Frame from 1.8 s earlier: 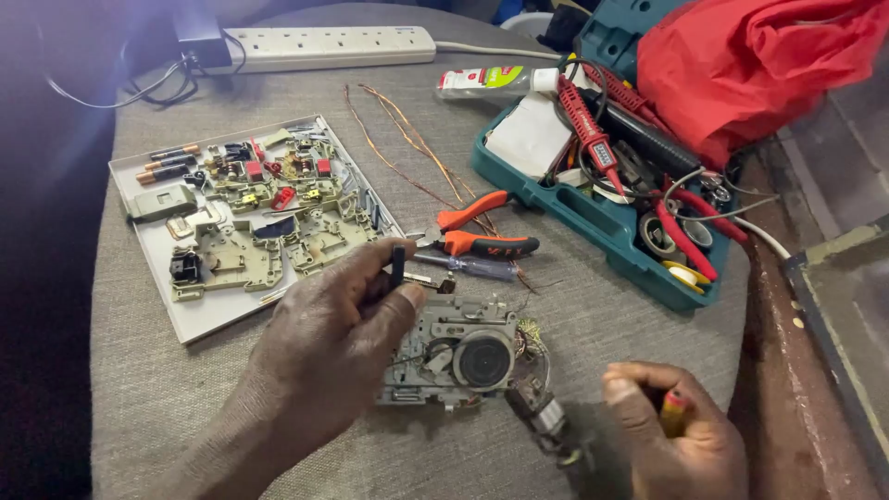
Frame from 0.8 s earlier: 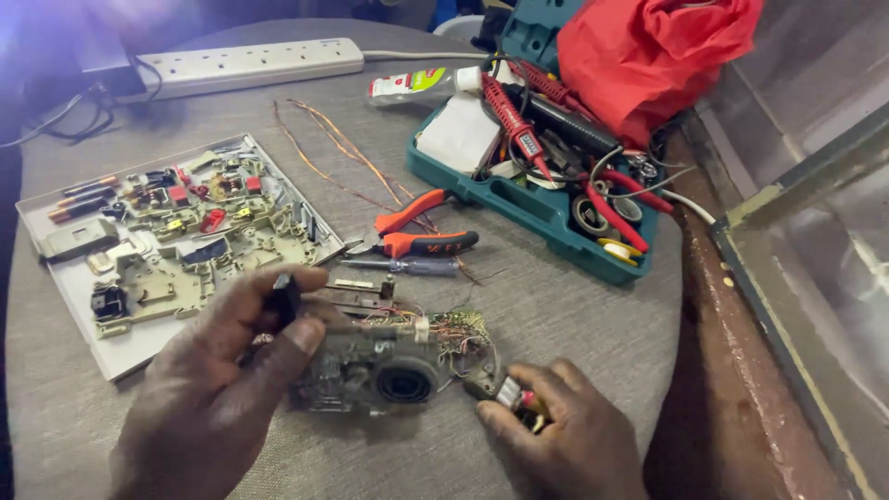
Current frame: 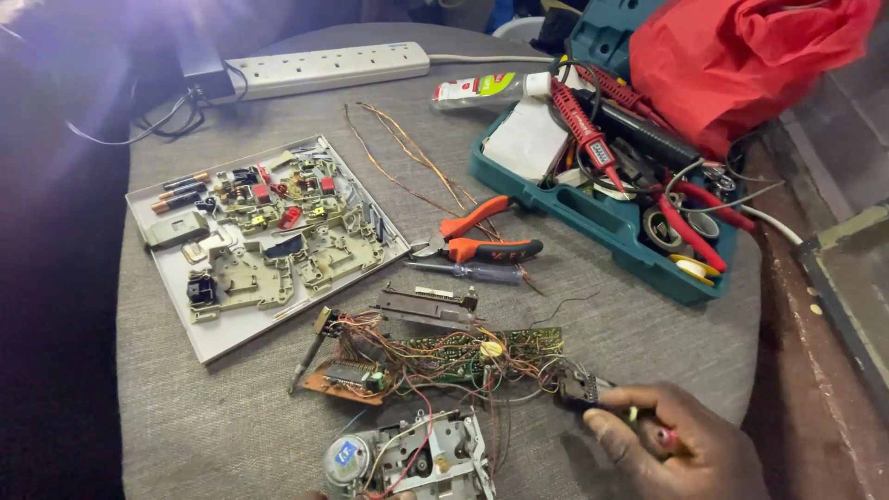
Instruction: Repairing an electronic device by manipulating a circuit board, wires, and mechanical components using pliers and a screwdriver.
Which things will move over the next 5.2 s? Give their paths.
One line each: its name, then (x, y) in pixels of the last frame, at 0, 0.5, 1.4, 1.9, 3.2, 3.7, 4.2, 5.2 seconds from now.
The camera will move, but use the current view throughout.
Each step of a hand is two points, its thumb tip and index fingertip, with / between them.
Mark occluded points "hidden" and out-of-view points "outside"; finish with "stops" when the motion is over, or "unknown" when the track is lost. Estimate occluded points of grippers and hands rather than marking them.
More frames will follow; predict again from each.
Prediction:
grey metal cassette mechanism: (424, 458) (433, 468) (440, 467) (406, 480) (408, 455) (419, 447) (420, 463) (448, 466)
yellow screwdriver with red cap: (657, 435) (560, 492) (562, 478) (478, 479) hidden hidden outside (554, 474)
left hand: (379, 485)/(388, 474) outside/(393, 461) (416, 489)/(388, 442) (338, 474)/(356, 461) (345, 434)/(366, 397) (360, 468)/(345, 447) (368, 471)/(394, 424) (415, 441)/(444, 420)
right hand: (595, 421)/(601, 399) (488, 474)/(499, 460) (501, 455)/(491, 432) (449, 466)/(420, 429) (397, 494)/(412, 485) (424, 484)/(407, 455) (441, 485)/(438, 472) (492, 470)/(482, 422)

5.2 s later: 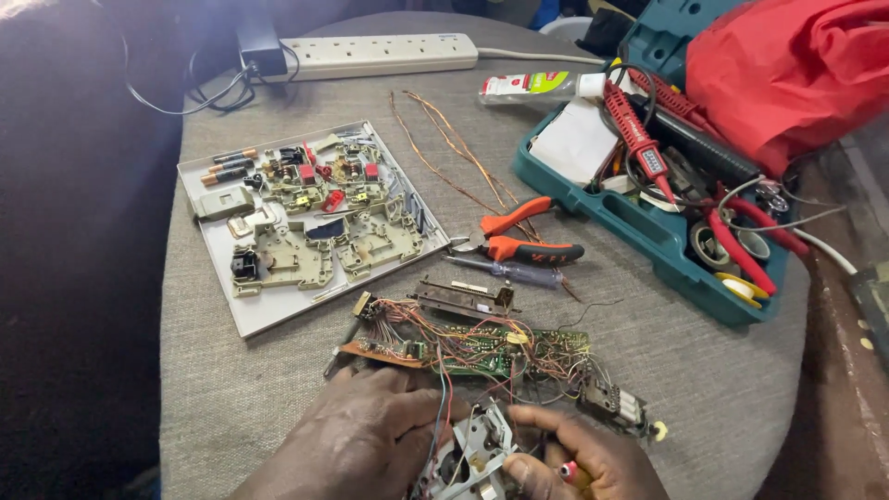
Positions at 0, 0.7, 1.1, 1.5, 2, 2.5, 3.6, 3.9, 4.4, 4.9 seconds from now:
grey metal cassette mechanism: (469, 456) (481, 433) (471, 435) (466, 443) (471, 458) (467, 472) (487, 435) (483, 417) (481, 413) (455, 442)
circuit board with tangled wires: (469, 347) (488, 328) (484, 327) (482, 326) (480, 331) (477, 342) stops
yellow screwdriver with red cap: (575, 475) (609, 281) (608, 298) (607, 296) (608, 295) (608, 293) (588, 285) (609, 300) stops
left hand: (442, 426)/(472, 409) (458, 418)/(451, 395) (438, 401)/(450, 371) (421, 381)/(445, 361) (430, 459)/(444, 436) (351, 483)/(398, 483) (451, 443)/(447, 431) (448, 413)/(444, 426) (444, 391)/(445, 413) (382, 445)/(424, 428)
right hand: (512, 465)/(503, 415) (568, 282)/(566, 284) (577, 300)/(577, 284) (582, 299)/(585, 279) (585, 302)/(586, 284) (584, 303)/(584, 284) (606, 280)/(617, 252) (509, 415)/(509, 391) (512, 432)/(508, 392) (519, 423)/(507, 383)

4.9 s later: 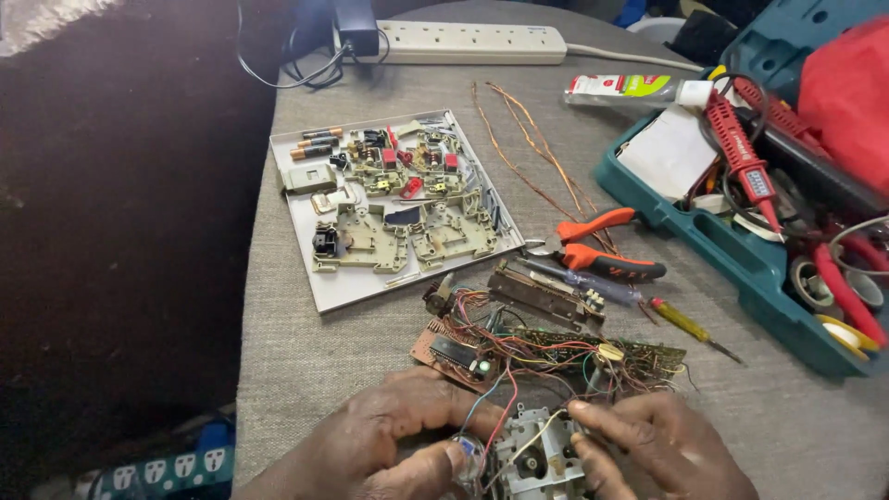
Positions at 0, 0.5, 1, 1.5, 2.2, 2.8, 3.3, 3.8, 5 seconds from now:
grey metal cassette mechanism: (531, 456) (514, 463) (518, 464) (524, 429) (533, 398) hidden hidden (534, 404) (525, 382)
circuit board with tangled wires: (549, 354) (549, 354) (549, 354) (549, 354) (541, 333) (526, 326) (532, 327) (550, 327) (568, 310)
white tray of electronic parts: (393, 206) (393, 206) (393, 206) (393, 206) (393, 206) (405, 140) stops
left hand: (471, 451)/(505, 437) (461, 461)/(463, 464) (443, 494)/(456, 479) (458, 466)/(472, 474) (384, 372)/(403, 364) (353, 223)/(341, 230) (346, 247)/(351, 237) unknown
right hand: (585, 443)/(579, 400) outside/(497, 496) outside/(510, 496) (497, 462)/(517, 477) (611, 275)/(604, 256) (584, 283)/(579, 267) (630, 278)/(628, 266) (608, 388)/(604, 358) (549, 407)/(563, 399)

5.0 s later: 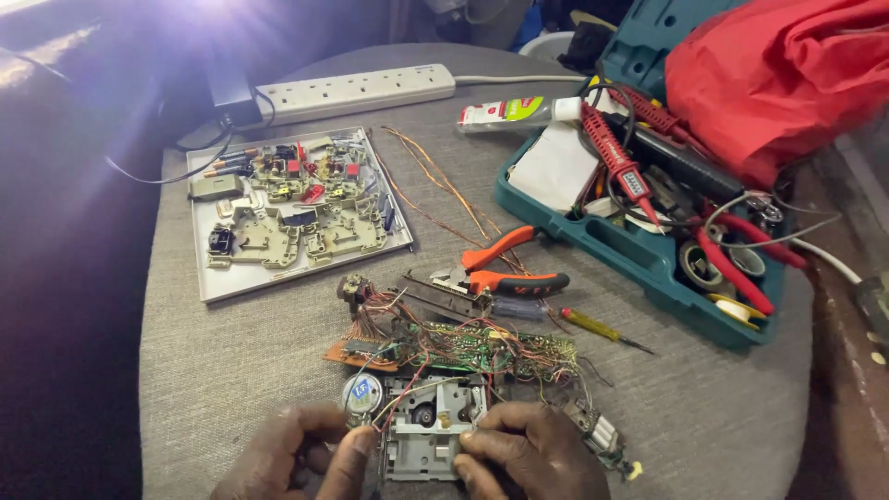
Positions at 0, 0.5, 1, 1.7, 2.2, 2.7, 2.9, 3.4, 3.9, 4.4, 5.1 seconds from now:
grey metal cassette mechanism: (428, 428) (425, 427) (424, 441) (398, 438) (412, 445) (399, 427) (410, 434) (400, 458) (408, 449) stops
circuit board with tangled wires: (463, 347) (463, 347) (463, 347) (463, 347) (434, 365) stops
orange-handled cutting pliers: (497, 269) (497, 269) (497, 269) (497, 269) (497, 269) (497, 269) (497, 265) (491, 268) (490, 270) (501, 259) (541, 239)
left hand: (365, 430)/(348, 420) (367, 426)/(366, 429) (355, 430)/(354, 431) (356, 430)/(346, 419) (339, 446)/(349, 422) (412, 433)/(413, 424) (366, 444)/(358, 435) (320, 469)/(320, 457) (391, 447)/(360, 443) (337, 434)/(322, 410) (353, 384)/(357, 375)
right hand: (455, 448)/(463, 439) (458, 442)/(458, 416) (471, 482)/(470, 450) (506, 419)/(517, 349) (536, 388)/(532, 347) (583, 312)/(580, 295) (542, 282)/(524, 250) (514, 293)/(506, 273) (510, 292)/(504, 270) (518, 276)/(515, 269) (526, 260)/(554, 262)

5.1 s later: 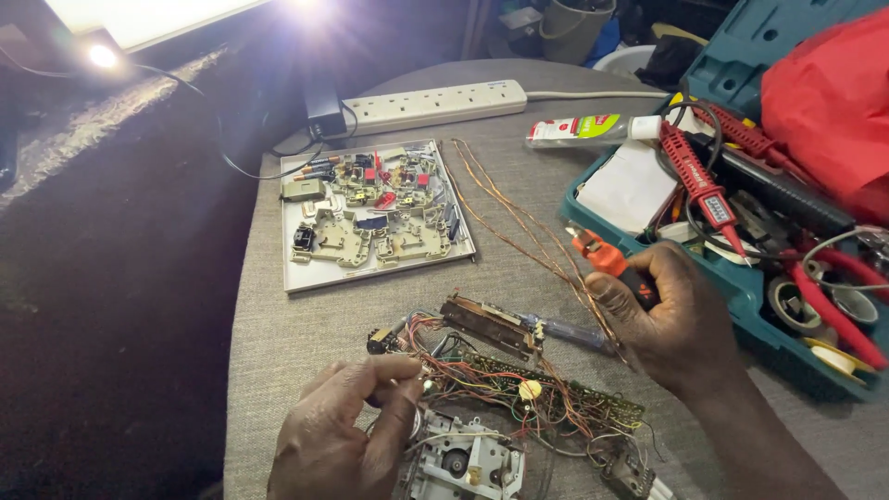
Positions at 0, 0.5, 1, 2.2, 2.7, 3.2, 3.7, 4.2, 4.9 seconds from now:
grey metal cassette mechanism: (465, 461) (463, 461) (461, 466) (489, 462) (460, 467) (460, 467) (458, 469) (475, 486) (478, 484)
orange-handled cutting pliers: (611, 261) (637, 238) (693, 230) (587, 287) stops
left hand: (417, 385)/(421, 377) (392, 386)/(404, 361) (414, 419)/(413, 428) (453, 442)/(468, 442) (341, 415)/(365, 403) (367, 435)/(375, 407) (404, 443)/(401, 420) (436, 484)/(426, 461) (432, 459)/(420, 438)
right hand: (595, 281)/(625, 286) (637, 263)/(634, 267) (686, 248)/(645, 249) (570, 323)/(595, 315) (572, 325)/(593, 319) (573, 325)/(600, 325) stops

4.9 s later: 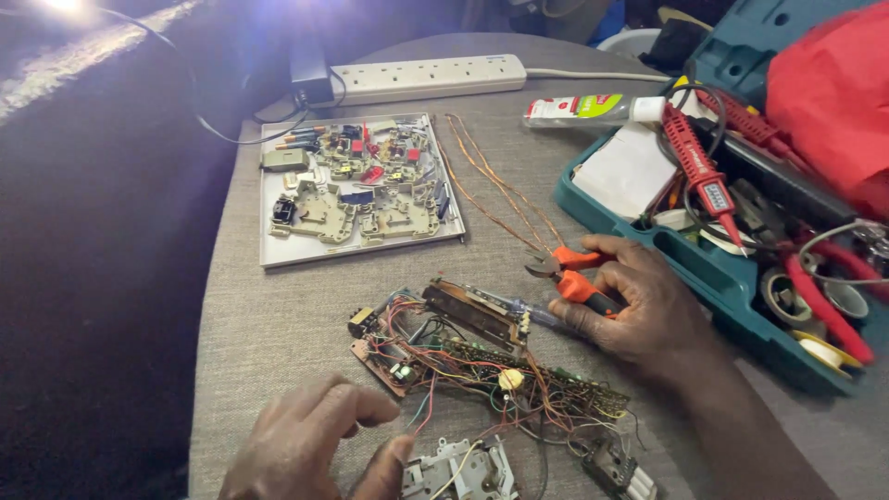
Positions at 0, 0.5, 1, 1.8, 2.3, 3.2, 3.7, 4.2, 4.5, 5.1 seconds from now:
grey metal cassette mechanism: (456, 472) (497, 480) (502, 480) (492, 477) (511, 483) (490, 479) (482, 484) (463, 492) outside outside
left hand: (409, 446)/(397, 424) (480, 450)/(501, 449) (499, 430)/(492, 430) (503, 486)/(510, 421) (551, 474)/(521, 426) (499, 480)/(468, 449) (464, 453)/(473, 448) (446, 471)/(461, 447) outside/(462, 452) outside/(465, 448)
right hand: (558, 311)/(595, 312) (555, 316)/(589, 308) (556, 319)/(588, 302) (557, 320)/(596, 310) (563, 314)/(592, 308) (557, 447)/(556, 424) (525, 418)/(521, 400) (506, 486)/(510, 476) outside outside

